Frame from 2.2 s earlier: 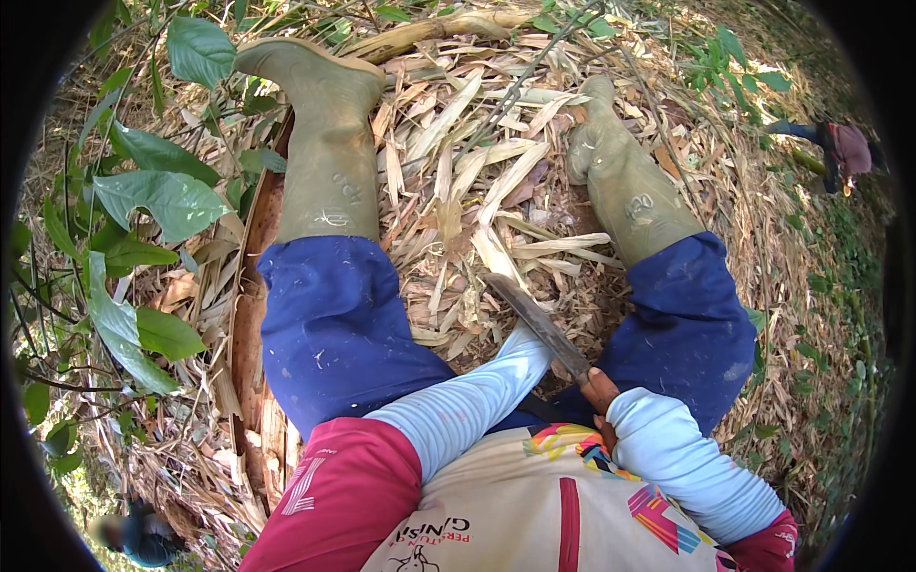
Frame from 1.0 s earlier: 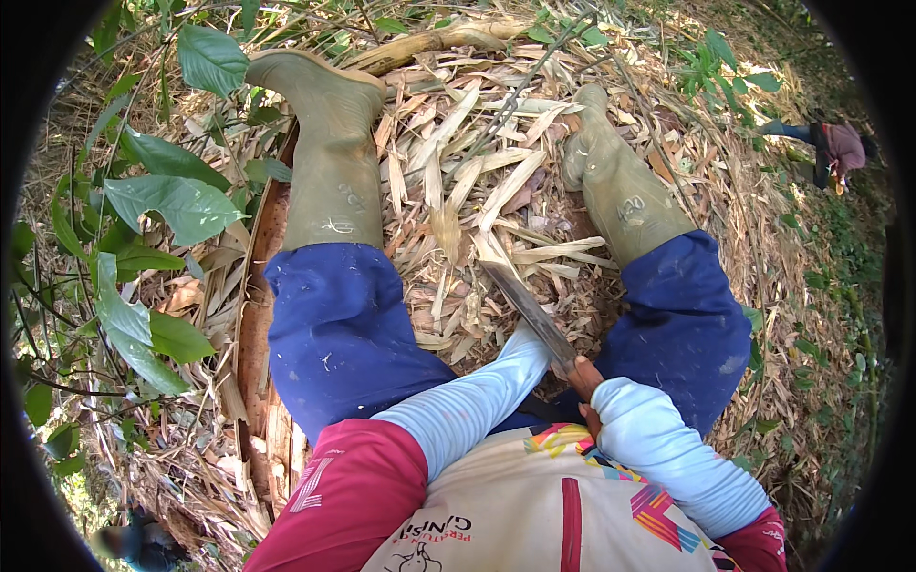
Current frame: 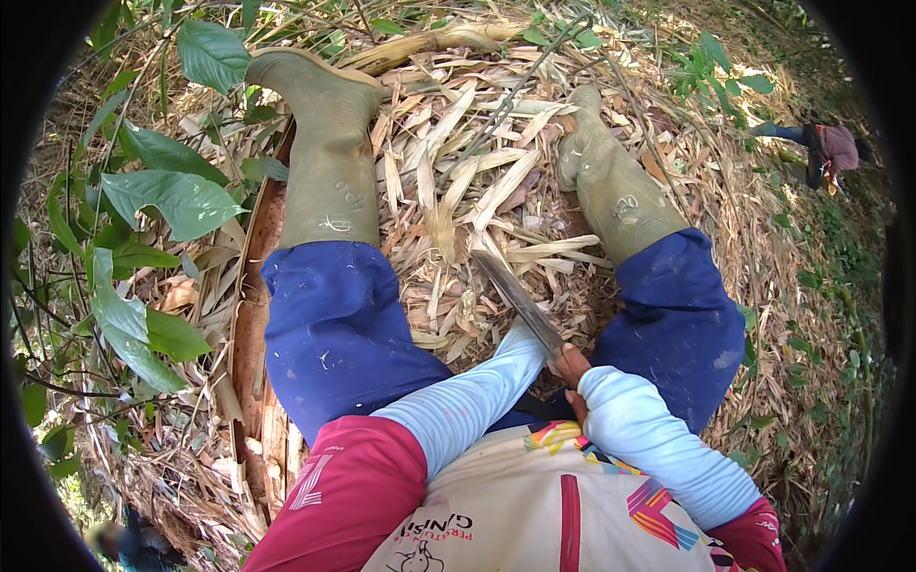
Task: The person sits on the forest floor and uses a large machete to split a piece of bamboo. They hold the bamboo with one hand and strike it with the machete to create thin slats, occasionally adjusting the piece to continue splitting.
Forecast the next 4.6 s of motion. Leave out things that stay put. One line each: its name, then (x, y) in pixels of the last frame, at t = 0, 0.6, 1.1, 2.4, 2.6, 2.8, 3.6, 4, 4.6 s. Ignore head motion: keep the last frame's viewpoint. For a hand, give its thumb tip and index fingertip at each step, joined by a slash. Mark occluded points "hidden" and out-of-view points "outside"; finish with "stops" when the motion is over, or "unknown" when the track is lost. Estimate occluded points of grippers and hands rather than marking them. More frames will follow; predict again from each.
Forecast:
machete with wooden handle: (532, 315) (531, 313) (524, 301) (768, 531) outside outside hidden hidden hidden
carved bamboo piece: (491, 253) (493, 251) (500, 264) (512, 418) outside outside (158, 450) (259, 507) (308, 492)
left hand: (525, 313)/(536, 320) (537, 321)/(542, 323) (555, 336)/(554, 334) (519, 489)/(507, 472) (545, 552)/(533, 536) outside (233, 500)/(199, 462) (237, 530)/(251, 472) (293, 504)/(327, 463)
right hand: (578, 393)/(578, 372) (581, 388)/(568, 349) (575, 373)/(560, 338) outside/(612, 535) outside/(597, 570) outside/(590, 570) unknown

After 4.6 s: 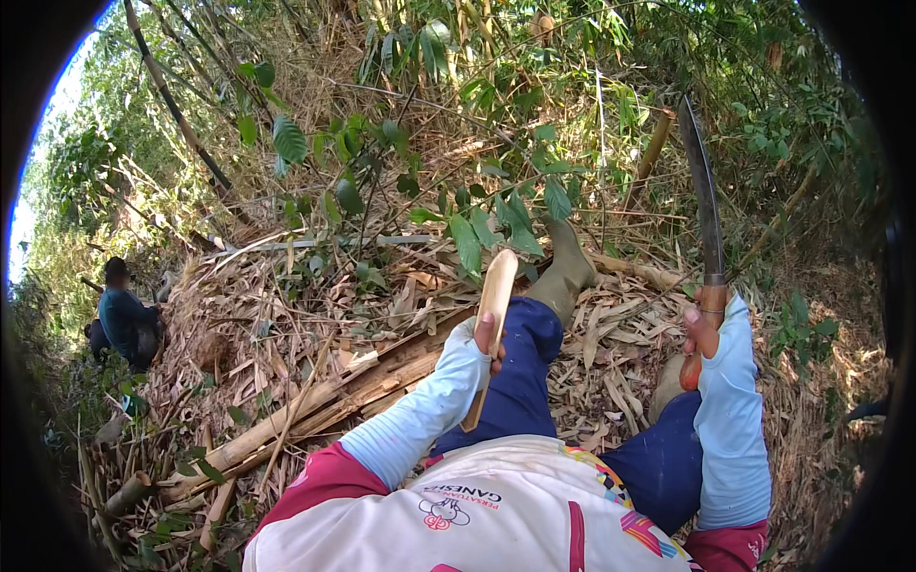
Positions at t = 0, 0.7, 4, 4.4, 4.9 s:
machete with wooden handle: (711, 243) (667, 263) (579, 209) (476, 269) (647, 148)
carved bamboo piece: (488, 332) (528, 383) (519, 377) (523, 371) (531, 366)
left hand: (494, 315)/(502, 336) (539, 391)/(521, 390) (530, 376)/(515, 390) (532, 371)/(514, 387) (538, 369)/(524, 381)
right hand: (688, 310)/(701, 297) (689, 303)/(701, 304) (605, 238)/(607, 238) (544, 282)/(542, 274) (646, 224)/(663, 218)

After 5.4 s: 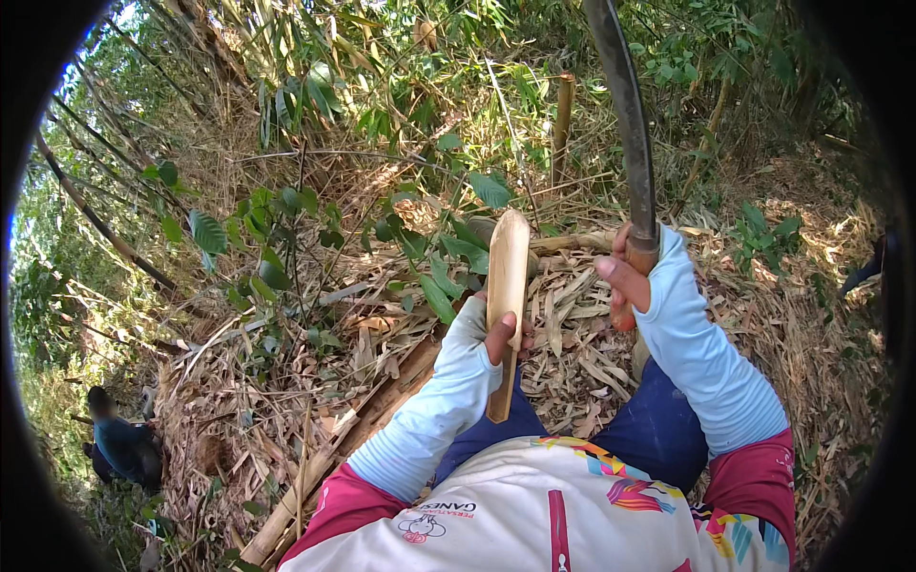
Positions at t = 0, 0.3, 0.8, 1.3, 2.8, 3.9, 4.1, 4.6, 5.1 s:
machete with wooden handle: (638, 160) (586, 174) (560, 191) (598, 184) (549, 364) (561, 368) (562, 367) (566, 365) (561, 359)
carved bamboo piece: (505, 307) (543, 306) (539, 316) (554, 313) (433, 320) (399, 333) (400, 330) (404, 332) (408, 331)
left hand: (516, 314)/(512, 299) (538, 331)/(528, 316) (535, 302)/(534, 279) (572, 354)/(561, 303) (507, 413)/(421, 296) (483, 425)/(366, 300) (486, 424)/(366, 296) (485, 422)/(377, 302) (480, 411)/(387, 309)
right hand: (600, 263)/(619, 250) (552, 301)/(576, 247) (549, 301)/(571, 265) (564, 266)/(588, 254) (637, 347)/(637, 328) (641, 358)/(627, 331) (644, 361)/(628, 332) (640, 364)/(633, 334) (634, 364)/(629, 330)

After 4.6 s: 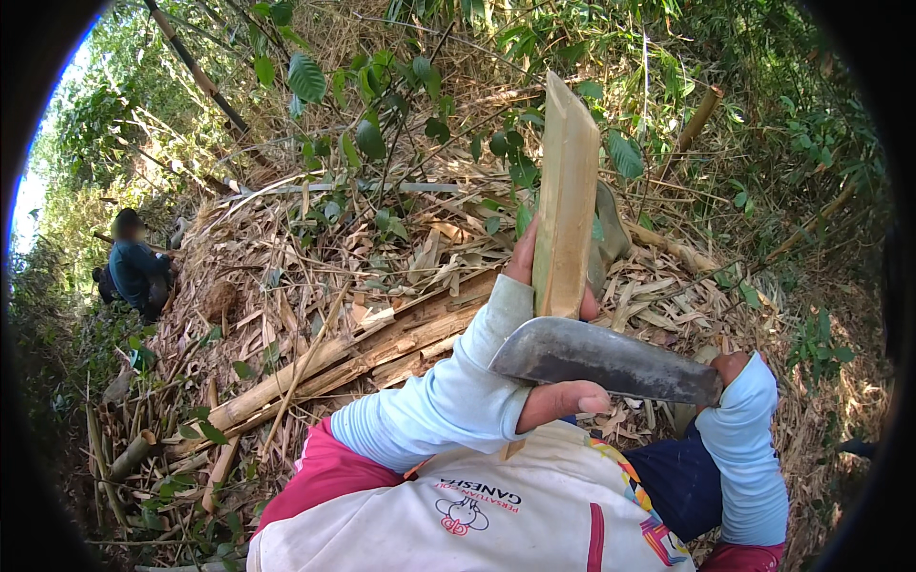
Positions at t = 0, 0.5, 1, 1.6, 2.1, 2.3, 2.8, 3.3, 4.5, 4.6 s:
machete with wooden handle: (640, 368) (639, 359) (638, 343) (630, 348) (631, 354) (632, 353) (633, 343) (634, 330) (632, 342) (629, 344)
carved bamboo piece: (561, 265) (562, 265) (555, 260) (540, 260) (538, 256) (540, 256) (550, 249) (560, 245) (564, 272) (564, 275)
left hand: (604, 411)/(534, 212) (606, 396)/(538, 226) (604, 355)/(550, 249) (589, 345)/(531, 222) (579, 382)/(511, 195) (583, 382)/(513, 200) (594, 365)/(520, 209) (598, 338)/(570, 259) (576, 366)/(543, 245) (578, 370)/(541, 249)
right hand: (703, 404)/(713, 373) (699, 402)/(712, 366) (696, 394)/(706, 366) (691, 401)/(697, 364) (683, 400)/(694, 366) (682, 400)/(695, 366) (680, 393)/(692, 367) (679, 388)/(695, 351) (684, 393)/(696, 360) (683, 396)/(694, 362)

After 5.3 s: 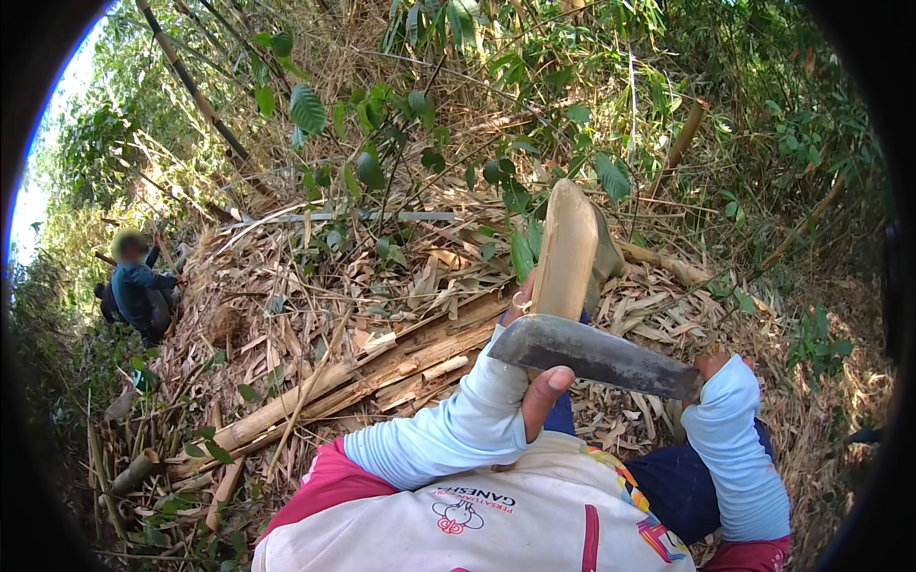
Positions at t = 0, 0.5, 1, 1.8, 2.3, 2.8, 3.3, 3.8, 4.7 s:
machete with wooden handle: (627, 365) (630, 352) (639, 353) (648, 355) (647, 352) (650, 346) (654, 337) (652, 310) (720, 254)
carved bamboo piece: (555, 303) (561, 293) (579, 297) (603, 293) (602, 295) (609, 288) (613, 274) (581, 300) (627, 307)
left hand: (572, 375)/(537, 286) (571, 362)/(566, 316) (571, 391)/(570, 289) (605, 373)/(603, 296) (607, 372)/(608, 303) (609, 358)/(604, 284) (613, 336)/(603, 298) (611, 295)/(598, 291) (610, 303)/(641, 253)
right hand: (690, 401)/(697, 373) (695, 396)/(700, 366) (696, 398)/(712, 370) (706, 400)/(717, 371) (701, 397)/(716, 366) (707, 399)/(719, 364) (710, 395)/(719, 362) (700, 374)/(712, 348) (688, 357)/(707, 354)

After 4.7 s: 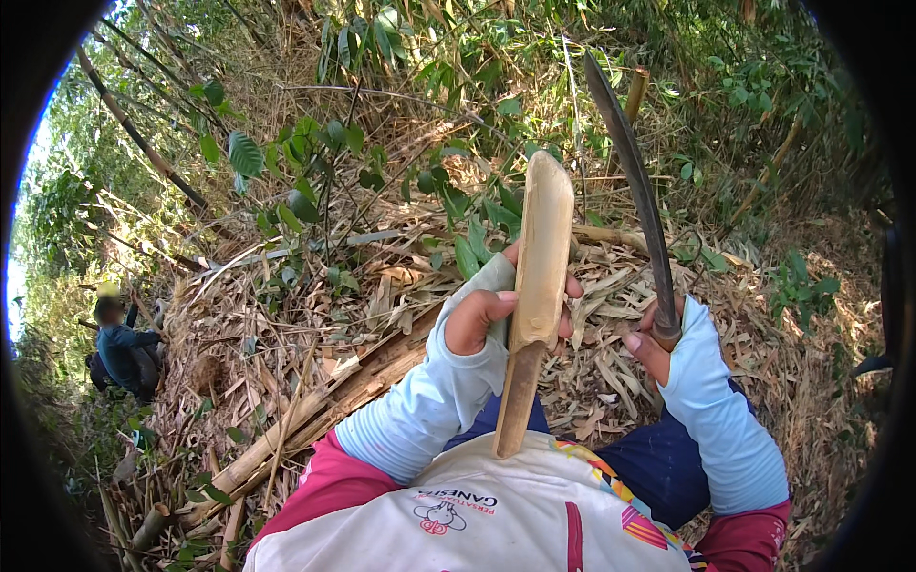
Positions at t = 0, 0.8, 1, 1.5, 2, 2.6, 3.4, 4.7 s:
machete with wooden handle: (647, 222) (574, 376) (560, 399) (556, 409) (556, 405) (546, 419) (548, 423) (534, 408)
carved bamboo piece: (535, 300) (467, 299) (474, 299) (477, 306) (481, 312) (469, 317) (473, 318) (461, 314)
left hand: (507, 301)/(549, 240) (517, 421)/(480, 282) (527, 421)/(470, 268) (480, 390)/(465, 281) (489, 382)/(473, 299) (496, 395)/(459, 294) (475, 402)/(478, 305) (471, 383)/(443, 287)
right hand: (628, 338)/(653, 330) (624, 453)/(622, 400) (616, 462)/(609, 419) (616, 468)/(608, 428) (600, 472)/(600, 430) (600, 478)/(594, 441) (602, 482)/(597, 445) (577, 486)/(581, 440)

